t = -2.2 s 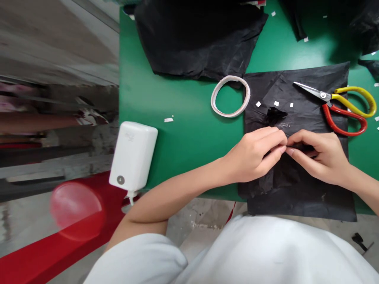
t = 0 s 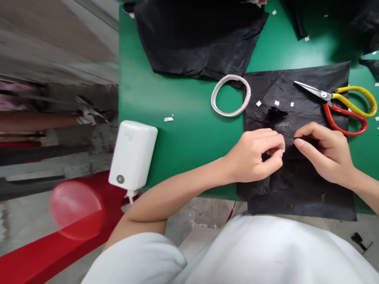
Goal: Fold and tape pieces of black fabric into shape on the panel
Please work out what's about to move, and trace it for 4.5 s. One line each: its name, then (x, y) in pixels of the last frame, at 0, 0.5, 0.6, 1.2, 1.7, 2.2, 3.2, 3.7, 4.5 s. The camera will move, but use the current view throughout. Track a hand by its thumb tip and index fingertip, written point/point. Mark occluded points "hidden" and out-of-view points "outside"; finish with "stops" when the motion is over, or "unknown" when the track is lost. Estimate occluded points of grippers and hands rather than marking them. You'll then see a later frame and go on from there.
small black fabric strip: (290, 140) (294, 138) (294, 138) (287, 140) (285, 140) stops
small white tape backing scrap: (283, 152) (285, 162) stops
left hand: (280, 152)/(277, 162) (281, 158)/(284, 168) (282, 150)/(286, 156) (284, 139)/(281, 139) (284, 135)/(279, 133) (286, 137)/(274, 128) (287, 143)/(278, 140) (284, 144)/(278, 142) (282, 145)/(287, 139)
right hand: (295, 142)/(295, 144) (299, 135)/(295, 141) (298, 136)/(293, 141) (289, 145)/(281, 142) (311, 147)/(293, 150) (296, 158)/(288, 162) (288, 151)/(295, 157) (287, 144)/(290, 150) (287, 140)/(293, 149)

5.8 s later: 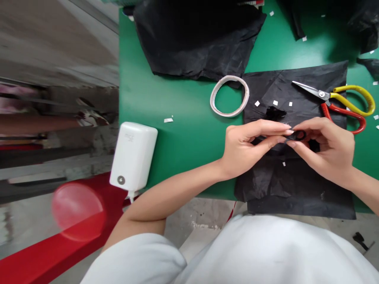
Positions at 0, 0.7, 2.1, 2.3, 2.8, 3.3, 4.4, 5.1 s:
white tape roll: (229, 96) (232, 94) (257, 86) (256, 85) (257, 90) (260, 92) (227, 88) (228, 92)
red and yellow handled scissors: (333, 99) (333, 99) (316, 123) (321, 128) (312, 122) (313, 124) (337, 94) (336, 94)
small black fabric strip: (295, 136) (308, 129) hidden hidden hidden hidden (303, 126) (302, 126)
left hand: (284, 142)/(292, 132) (244, 103)/(238, 97) (264, 117)/(270, 101) (266, 120)/(270, 106) (269, 124)/(274, 113) (269, 126)/(276, 115) (244, 104)/(253, 85) (279, 137)/(284, 139)
right hand: (288, 144)/(292, 131) (298, 132)/(305, 123) (304, 136)/(321, 119) (303, 142)/(323, 119) (308, 132)/(314, 119) (315, 129)/(322, 126) (334, 106)/(346, 91) (302, 127)/(301, 126)

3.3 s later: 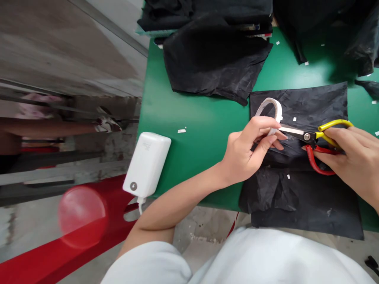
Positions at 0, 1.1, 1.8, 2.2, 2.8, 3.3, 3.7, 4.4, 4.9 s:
white tape roll: (269, 115) (239, 107) (239, 110) stops
red and yellow handled scissors: (316, 140) (338, 112) (336, 114) stops
small black fabric strip: hidden (307, 139) (305, 139) (294, 155) stops
left hand: (276, 141)/(282, 132) (252, 119)/(261, 103) (284, 150)/(289, 153) (289, 156)/(295, 160) (297, 160)/(286, 157) (300, 159)/(279, 153) (299, 158)/(279, 152) (300, 160)/(290, 156) (296, 160)/(290, 163)
right hand: (318, 143)/(324, 140) (336, 122)/(346, 108) (306, 141)/(304, 139) (297, 155)/(295, 156) (297, 157)/(294, 159) (296, 157)/(292, 155) (296, 159)/(290, 158) (293, 165)/(292, 165) (296, 157)/(295, 162)

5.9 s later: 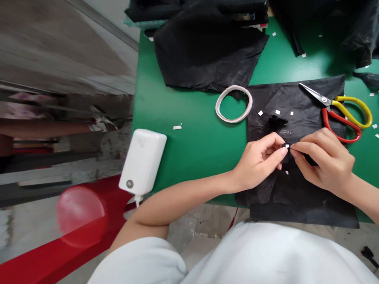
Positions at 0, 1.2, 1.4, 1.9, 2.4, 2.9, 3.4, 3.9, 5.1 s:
small white tape piece: (287, 146) (292, 151) (293, 152) hidden hidden hidden hidden hidden hidden
left hand: (296, 150)/(286, 155) (293, 156)/(288, 161) (292, 156)/(289, 160) (295, 157)/(287, 163) (294, 156)/(283, 154) (290, 156)/(287, 157) (288, 156)/(289, 160) (287, 157)/(289, 162) (287, 157)/(288, 164)
right hand: (294, 154)/(290, 154) (296, 155)/(290, 159) (293, 156)/(293, 157) (293, 158)/(295, 163) (293, 155)/(295, 161) (294, 153)/(295, 159) (292, 156)/(293, 163) (291, 156)/(295, 165) (292, 157)/(296, 166)

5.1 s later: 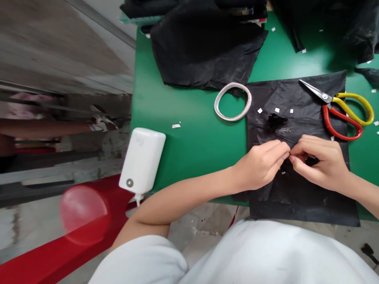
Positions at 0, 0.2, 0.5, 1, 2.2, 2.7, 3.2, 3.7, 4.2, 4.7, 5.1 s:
small black fabric strip: (290, 154) (289, 154) (289, 154) (289, 154) (289, 153) (290, 153) (288, 152) (288, 151) (292, 151) (296, 150) (296, 149)
small white tape piece: hidden hidden hidden hidden hidden hidden hidden hidden (285, 149) (270, 132) (259, 119)
left hand: (287, 155)/(288, 162) (286, 155)/(287, 162) (287, 155)/(287, 163) (288, 156)/(287, 164) (288, 156)/(286, 161) (288, 156)/(288, 161) (287, 154)/(287, 162) (286, 154)/(287, 160) (282, 151)/(283, 160) (241, 115)/(244, 116) (250, 113)/(256, 110)
right hand: (292, 155)/(296, 164) (292, 155)/(295, 164) (293, 155)/(296, 163) (293, 155)/(296, 164) (292, 155)/(294, 163) (293, 155)/(292, 161) (292, 156)/(288, 159) (293, 155)/(289, 159) (297, 153)/(300, 160) (301, 149)/(306, 158) (301, 148)/(306, 156)

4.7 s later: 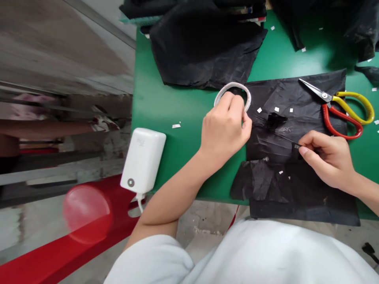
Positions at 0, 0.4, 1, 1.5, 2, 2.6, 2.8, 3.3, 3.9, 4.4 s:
small black fabric strip: (296, 149) (296, 149) (294, 144) (292, 143) (297, 142) (296, 142) (296, 142) (298, 140) (300, 150) (304, 147)
folded black fabric cluster: (277, 120) (277, 120) (276, 121) (279, 128) (289, 141) (289, 142) (289, 142) (288, 146) (292, 154) (297, 152)
small white tape piece: (269, 132) (258, 118) stops
left hand: (240, 114)/(244, 116) (249, 113)/(255, 110) (273, 127)/(275, 114) (273, 129)/(275, 129) (280, 145)/(290, 142) (282, 151)/(295, 146) (283, 151)/(296, 147) (285, 155)/(297, 150) (287, 166)/(300, 146) (292, 159)/(293, 148)
right hand: (300, 148)/(305, 157) (301, 148)/(306, 156) (299, 146)/(301, 153) (297, 145)/(299, 152) (297, 143)/(299, 150) (296, 144)/(297, 150) (296, 145)/(296, 151) (299, 144)/(301, 154) (302, 151)/(302, 159) (304, 144)/(302, 152)

